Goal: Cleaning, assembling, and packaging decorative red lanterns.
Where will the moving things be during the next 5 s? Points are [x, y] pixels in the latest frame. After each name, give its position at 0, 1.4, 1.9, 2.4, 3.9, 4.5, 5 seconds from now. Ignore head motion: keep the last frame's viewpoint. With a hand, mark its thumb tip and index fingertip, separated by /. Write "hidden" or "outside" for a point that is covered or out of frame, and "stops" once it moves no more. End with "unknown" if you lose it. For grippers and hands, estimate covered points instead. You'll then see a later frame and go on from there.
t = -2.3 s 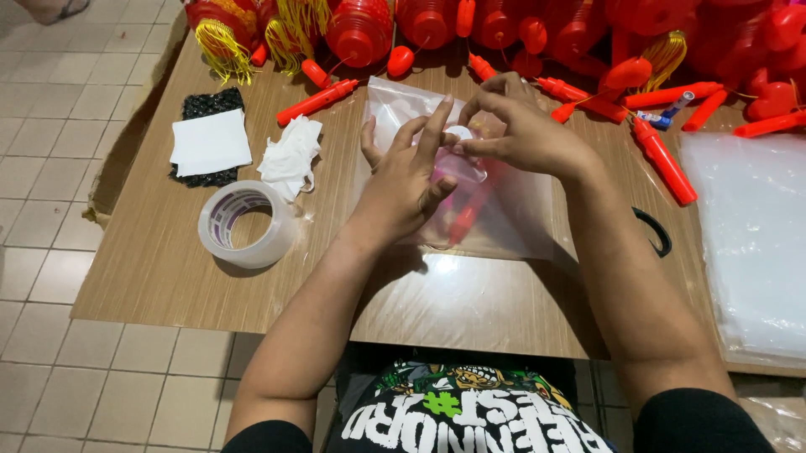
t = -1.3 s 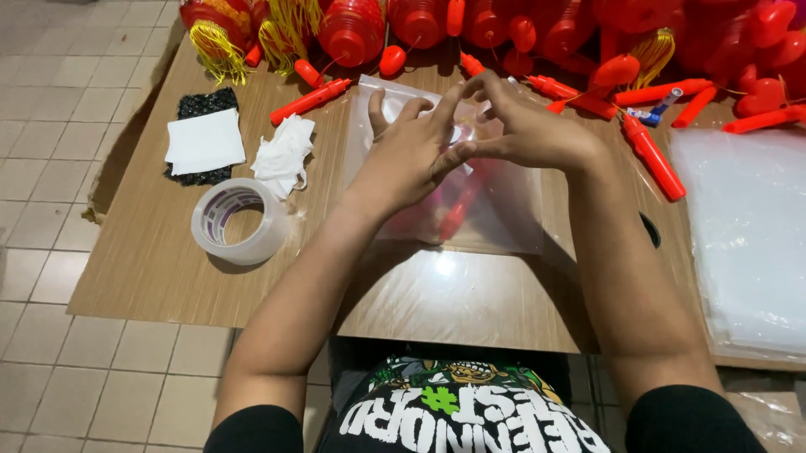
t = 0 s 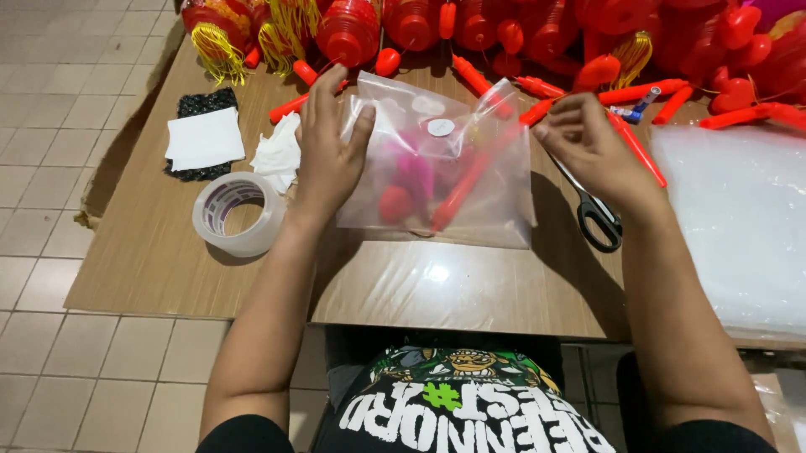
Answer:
clear bag packed with pink lantern: [437, 164] [502, 155] outside outside hidden hidden hidden
empty clear plastic bag: hidden hidden hidden hidden [719, 209] [465, 207] [470, 217]
left hand: [368, 110]/[350, 73] [398, 164]/[385, 136] [419, 167]/[420, 155] [434, 169]/[449, 164] [349, 140]/[382, 129] [382, 146]/[368, 142] [433, 208]/[429, 181]
right hand: [540, 129]/[550, 116] [585, 152]/[599, 147] [599, 380]/[603, 369] outside outside [537, 216]/[514, 191] [508, 261]/[496, 221]

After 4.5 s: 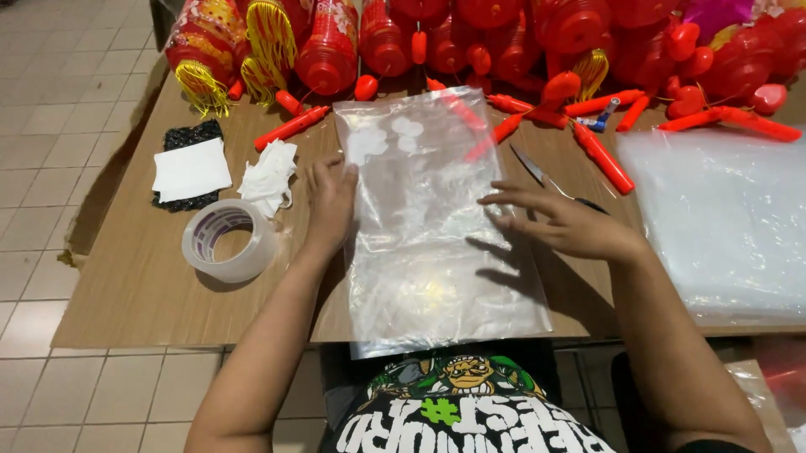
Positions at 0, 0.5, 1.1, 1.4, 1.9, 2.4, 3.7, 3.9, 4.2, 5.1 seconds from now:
empty clear plastic bag: [435, 220] [442, 230] [448, 233] [446, 233] [444, 237] [442, 235] [434, 228] [437, 229] [434, 227] [412, 227]
left hand: [353, 167]/[340, 164] [406, 224]/[401, 198] [386, 201]/[359, 171] [414, 190]/[389, 155] [413, 200]/[393, 168] [422, 179]/[402, 144] [361, 157]/[331, 139] [357, 161]/[334, 134] [370, 140]/[340, 114] [370, 133]/[370, 128]
right hand: [501, 225]/[479, 203] [479, 270]/[467, 232] [481, 274]/[469, 232] [482, 276]/[472, 236] [440, 164]/[449, 132] [438, 165]/[447, 140] [482, 144]/[499, 144] [480, 138]/[493, 136] [493, 143]/[512, 127] [382, 12]/outside

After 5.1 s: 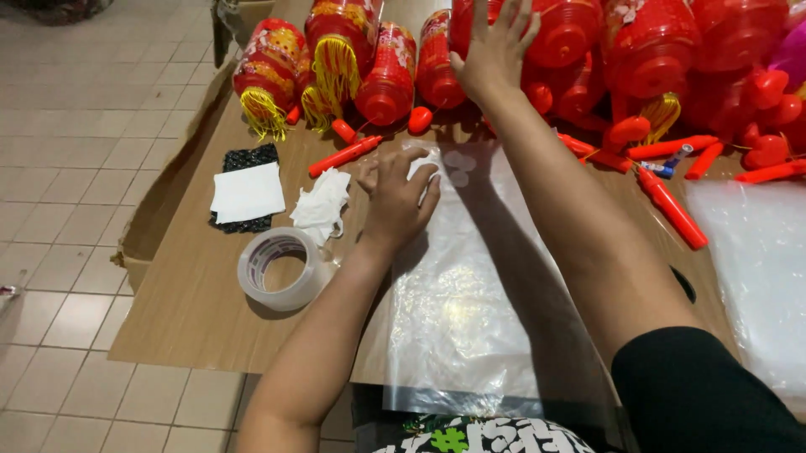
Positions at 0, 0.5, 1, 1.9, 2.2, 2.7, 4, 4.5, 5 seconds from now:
empty clear plastic bag: [472, 277] [466, 272] [485, 282] [498, 294] stops
red patterned lantern: [485, 25] [482, 26] [487, 39] [598, 103] [612, 139] [543, 164] [548, 166] [548, 166] [520, 156]
red tube lantern handle: hidden hidden [556, 212] [533, 336] [461, 301] [431, 244] [479, 248] [510, 266] [486, 292]
red handle cap on wire: hidden hidden hidden [545, 299] [503, 264] [472, 215] [525, 231] [534, 214] [467, 248]
left hand: [435, 178]/[435, 173] [438, 179]/[438, 176] [417, 161]/[427, 161] [484, 235]/[532, 291] [481, 307]/[498, 301] [456, 242]/[453, 217] [476, 232]/[488, 245] [464, 202]/[477, 211] [479, 208]/[472, 212]
right hand: [450, 54]/outside [463, 52]/outside [464, 70]/outside [540, 155]/[685, 82] [591, 168]/[686, 124] [531, 211]/[589, 170] [497, 219]/[504, 253] [506, 231]/[495, 247] [462, 271]/[457, 275]

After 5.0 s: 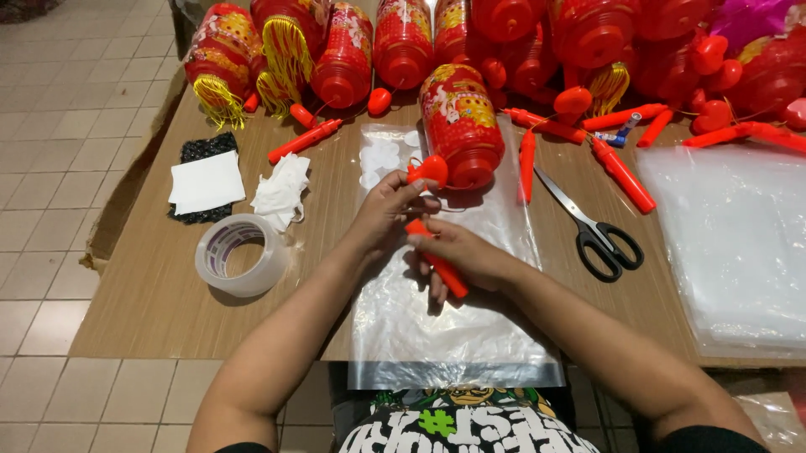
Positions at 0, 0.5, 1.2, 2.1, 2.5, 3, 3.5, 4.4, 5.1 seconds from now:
red tube lantern handle: [437, 259] [462, 206] [461, 202] [454, 207] [452, 205] [432, 203] [439, 190] [444, 215] [444, 214]
red handle cap on wire: [413, 216] [428, 217] [404, 235] [404, 235] [402, 237] [401, 242] [411, 239] hidden hidden
blue and white battery: [608, 138] [608, 138] [608, 138] [608, 138] [608, 138] [608, 138] [605, 137] [600, 134] [614, 94]
left hand: [425, 178]/[421, 182] [430, 204]/[421, 230] [349, 148]/[356, 168] [340, 144]/[348, 166] [219, 151]/[222, 155] [387, 217]/[378, 193] [451, 187]/[449, 170] [457, 214]/[457, 202] [459, 217]/[462, 202]
right hand: [412, 240]/[410, 245] [440, 200]/[443, 193] [456, 186]/[439, 187] [449, 198]/[434, 195] [443, 213]/[440, 186] [427, 222]/[430, 182] [584, 105]/[596, 94] [607, 132]/[611, 128] [613, 100]/[616, 100]

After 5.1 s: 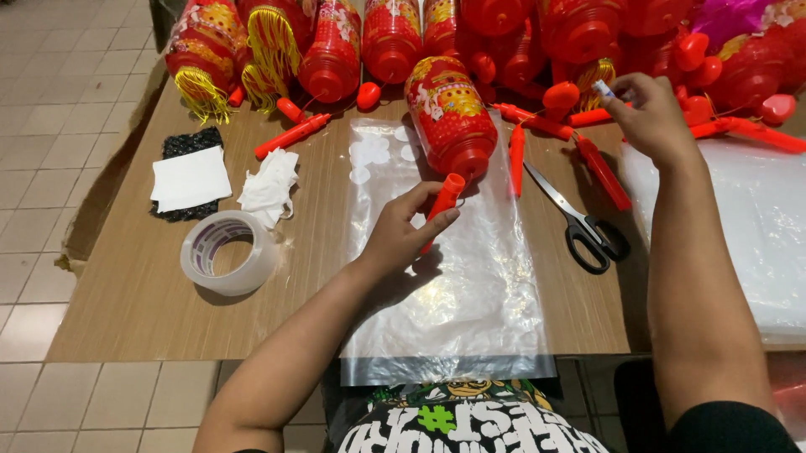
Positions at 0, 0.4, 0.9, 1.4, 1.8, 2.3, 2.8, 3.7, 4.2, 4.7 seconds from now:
red tube lantern handle: [440, 210] [424, 187] [419, 187] [432, 185] [433, 183] [434, 188] [429, 185] [368, 160] [404, 185] [441, 215]
red handle cap on wire: hidden hidden hidden hidden hidden hidden hidden [397, 234] [431, 173] [453, 163]
blue and white battery: [604, 91] [490, 153] [461, 166] [457, 141] hidden hidden hidden hidden hidden hidden
blue and white battery: hidden [526, 140] [496, 151] [487, 138] [481, 140] [447, 135] [440, 141] [347, 124] [405, 142] [452, 175]
left hand: [455, 212]/[457, 197] [439, 194]/[440, 168] [435, 193]/[437, 161] [443, 198]/[442, 171] [442, 198]/[444, 172] [443, 199]/[441, 182] [436, 198]/[435, 179] [377, 153]/[371, 145] [417, 177]/[412, 164] [456, 210]/[454, 201]
right hand: [603, 96]/[606, 96] [502, 166]/[482, 143] [469, 182]/[466, 159] [459, 156]/[451, 125] [450, 162]/[445, 130] [441, 132]/[445, 114] [437, 141]/[442, 120] [405, 221]/[397, 205] [446, 166]/[439, 150] [461, 160]/[455, 144]

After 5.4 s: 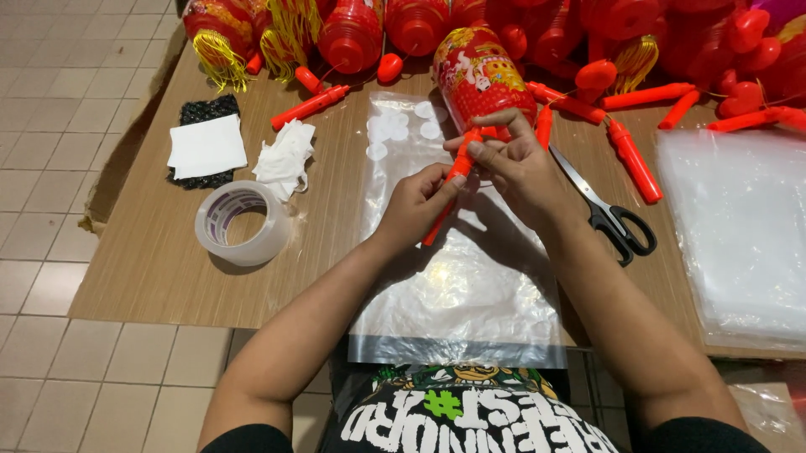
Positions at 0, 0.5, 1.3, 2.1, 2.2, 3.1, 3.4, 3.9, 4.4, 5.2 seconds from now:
red patterned lantern: [481, 82] [481, 82] [481, 82] [481, 82] [481, 82] [452, 94] [470, 95] [470, 95] [461, 94] [469, 92]
red tube lantern handle: [448, 196] [450, 179] [447, 196] [453, 206] [454, 204] [436, 183] [453, 176] [451, 190] [456, 187] [464, 192]
red handle cap on wire: [470, 146] [469, 148] [460, 139] [426, 161] [425, 160] [371, 146] [410, 160] [422, 173] [416, 148] [434, 153]
blue and white battery: hidden hidden hidden hidden hidden [415, 165] [445, 163] [446, 167] [448, 171] [453, 191]
left hand: [463, 180]/[469, 183] [470, 184]/[459, 183] [466, 173]/[467, 175] [425, 141]/[438, 152] [424, 139]/[438, 150] [358, 116]/[380, 136] [428, 150]/[433, 139] [453, 180]/[457, 172] [406, 139]/[417, 138] [416, 141]/[425, 155]
right hand: [471, 143]/[477, 118] [466, 151]/[477, 127] [454, 159]/[464, 114] [436, 174]/[457, 151] [435, 172]/[455, 161] [418, 198]/[411, 175] [449, 182]/[437, 171] [455, 185]/[413, 159] [438, 180]/[433, 188] [433, 172]/[430, 151]

